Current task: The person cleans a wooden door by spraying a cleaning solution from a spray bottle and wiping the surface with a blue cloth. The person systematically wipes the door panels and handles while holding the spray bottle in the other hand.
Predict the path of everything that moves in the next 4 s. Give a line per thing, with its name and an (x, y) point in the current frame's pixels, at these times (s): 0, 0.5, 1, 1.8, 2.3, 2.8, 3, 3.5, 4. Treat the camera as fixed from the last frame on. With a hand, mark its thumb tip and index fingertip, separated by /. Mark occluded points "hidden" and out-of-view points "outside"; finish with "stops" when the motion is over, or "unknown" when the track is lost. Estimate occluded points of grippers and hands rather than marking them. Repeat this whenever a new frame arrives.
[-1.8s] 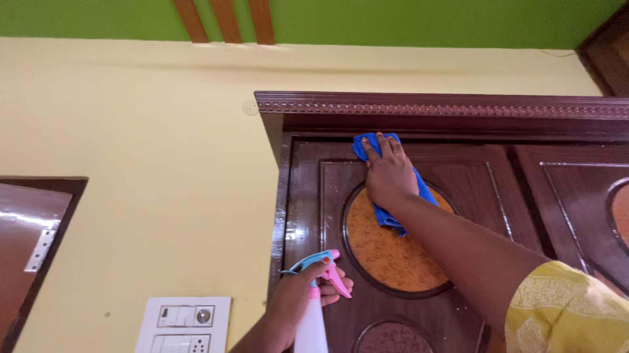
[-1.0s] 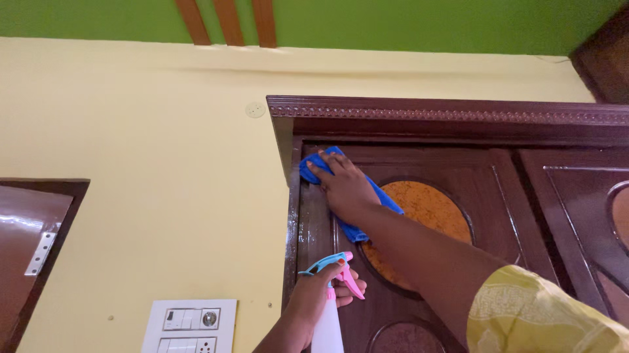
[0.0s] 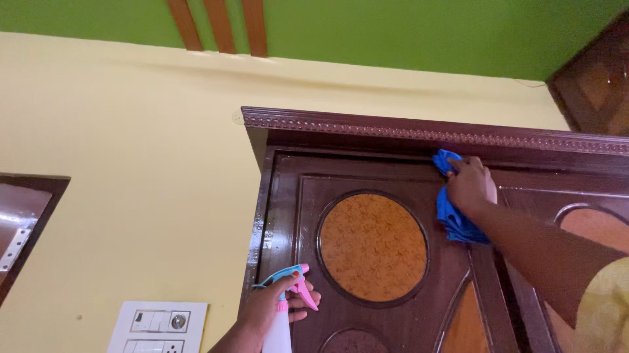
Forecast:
blue cloth: (456, 198) (430, 191) (361, 187) (303, 181) (308, 221) (413, 228) (434, 235) (431, 231) (364, 221)
white spray bottle with blue and pink trigger: (278, 326) (279, 326) (285, 324) (288, 328) (284, 336) (278, 342) (276, 350) outside outside
left hand: (293, 273)/(306, 274) (294, 272)/(307, 273) (298, 274)/(311, 272) (303, 272)/(316, 279) (295, 274)/(308, 270) (295, 274)/(306, 272) (295, 274)/(304, 273) (298, 297)/(311, 302) (300, 299)/(311, 293)
right hand: (449, 173)/(449, 158) (419, 167)/(423, 165) (343, 162)/(348, 156) (286, 177)/(272, 151) (275, 225)/(264, 203) (390, 211)/(381, 195) (409, 217)/(400, 199) (404, 210)/(400, 187) (349, 198)/(344, 176)

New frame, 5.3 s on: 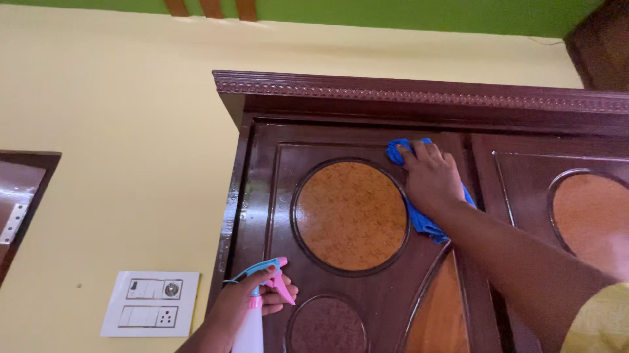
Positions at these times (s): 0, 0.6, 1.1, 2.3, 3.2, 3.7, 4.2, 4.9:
blue cloth: (429, 191) (467, 186) (464, 176) (440, 202) (449, 222) (383, 204) (306, 206) (306, 243)
white spray bottle with blue and pink trigger: (250, 325) (245, 320) (243, 326) (234, 333) (235, 335) (239, 333) (244, 333) (248, 337)
left hand: (267, 270)/(283, 265) (265, 265)/(278, 264) (265, 264)/(279, 265) (250, 280)/(267, 273) (253, 281)/(270, 275) (255, 280)/(272, 275) (258, 278)/(278, 283) (261, 283)/(280, 276)
right hand: (412, 173)/(402, 147) (448, 163)/(442, 139) (446, 152)/(442, 134) (429, 171)/(430, 153) (435, 193)/(431, 174) (366, 177)/(365, 156) (284, 184)/(282, 161) (284, 233)/(265, 208)

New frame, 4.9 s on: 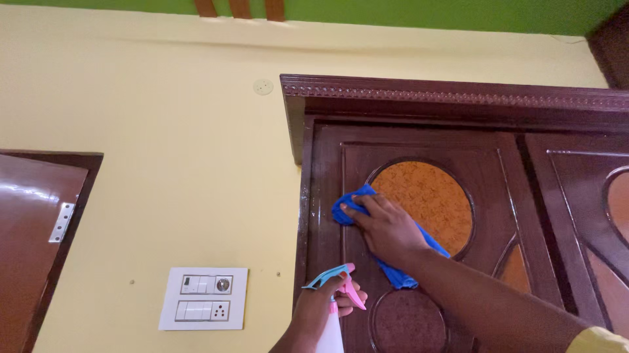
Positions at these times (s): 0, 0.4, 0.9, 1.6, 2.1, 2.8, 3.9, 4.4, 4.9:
blue cloth: (386, 237) (373, 220) (379, 248) (391, 251) (400, 235) (405, 248) (439, 251) (449, 254) (486, 225)
white spray bottle with blue and pink trigger: (331, 326) (330, 328) (331, 344) (330, 350) (332, 343) (330, 346) (327, 348) (323, 347) (318, 347)
right hand: (363, 229)/(344, 205) (351, 197)/(344, 177) (354, 243)/(332, 231) (359, 235)/(355, 219) (379, 206)/(376, 194) (383, 218)/(382, 206) (411, 226)/(407, 215) (421, 224)/(419, 212) (465, 193)/(467, 182)

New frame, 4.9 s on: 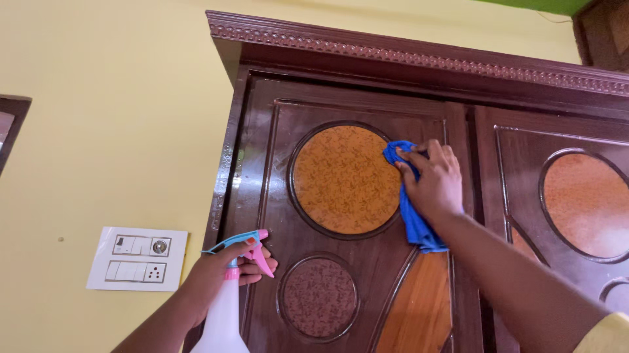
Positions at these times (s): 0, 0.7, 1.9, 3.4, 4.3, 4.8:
blue cloth: (416, 199) (446, 206) (438, 231) (309, 236) (237, 235) (298, 238)
white spray bottle with blue and pink trigger: (223, 313) (219, 315) (217, 324) (198, 335) (196, 352) outside
left hand: (249, 241)/(264, 241) (242, 240)/(259, 246) (242, 241)/(259, 239) (229, 255)/(252, 255) (234, 259)/(250, 269) (231, 261)/(254, 265)
right hand: (400, 164)/(403, 153) (433, 172)/(434, 162) (414, 202)/(410, 187) (296, 200)/(299, 184) (209, 225)/(198, 209) (282, 205)/(279, 191)

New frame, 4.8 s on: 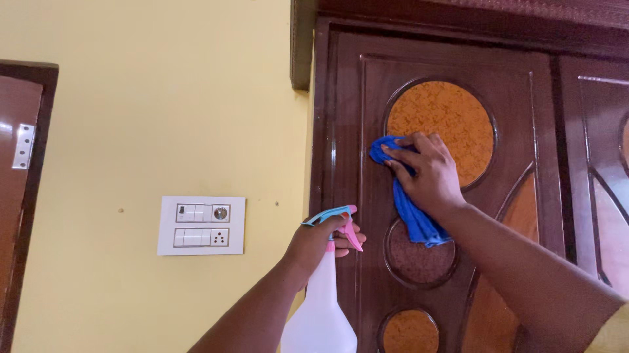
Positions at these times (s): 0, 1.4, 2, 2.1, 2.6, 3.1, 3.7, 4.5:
blue cloth: (410, 193) (410, 234) (413, 245) (417, 245) (419, 254) (412, 241) (409, 242) (359, 239)
white spray bottle with blue and pink trigger: (321, 299) (337, 291) (365, 102) (369, 109) (357, 131) (305, 307) (320, 345) outside
left hand: (342, 218)/(355, 221) (336, 181)/(339, 180) outside outside (360, 86)/(352, 95) (321, 270)/(320, 279) (335, 338)/(336, 344) (335, 341)/(337, 351)
right hand: (389, 163)/(387, 149) (378, 215)/(373, 198) (381, 220)/(378, 207) (382, 220)/(377, 206) (386, 223)/(385, 212) (382, 221)/(374, 205) (379, 221)/(372, 203) (324, 234)/(312, 221)

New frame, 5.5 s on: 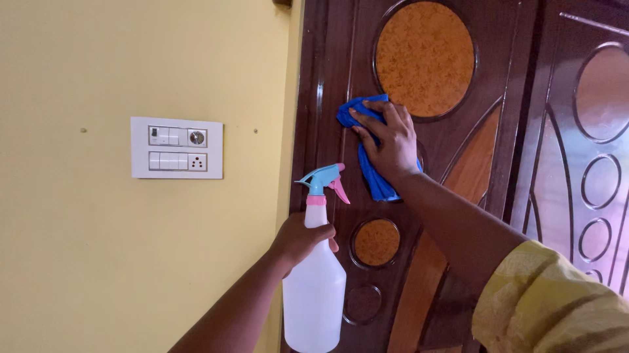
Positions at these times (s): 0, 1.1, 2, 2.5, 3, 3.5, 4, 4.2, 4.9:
blue cloth: (374, 149) (412, 164) (462, 163) (455, 175) (516, 142) (511, 185) (507, 193) (507, 194) (468, 188)
white spray bottle with blue and pink trigger: (314, 269) (313, 271) (308, 262) (304, 256) (300, 247) (300, 257) (300, 286) (301, 284) (300, 279)
left hand: (331, 231)/(331, 239) (330, 235)/(329, 237) (324, 235)/(327, 235) (323, 234)/(324, 235) (317, 236)/(314, 233) (318, 235)/(319, 234) (318, 254)/(314, 251) (318, 262)/(317, 257) (317, 262)/(320, 257)
right hand: (356, 129)/(353, 111) (397, 150)/(391, 135) (452, 141)/(450, 128) (449, 151)/(448, 136) (510, 112)/(512, 100) (505, 159)/(505, 146) (503, 168)/(502, 155) (501, 167)/(502, 153) (457, 161)/(458, 147)

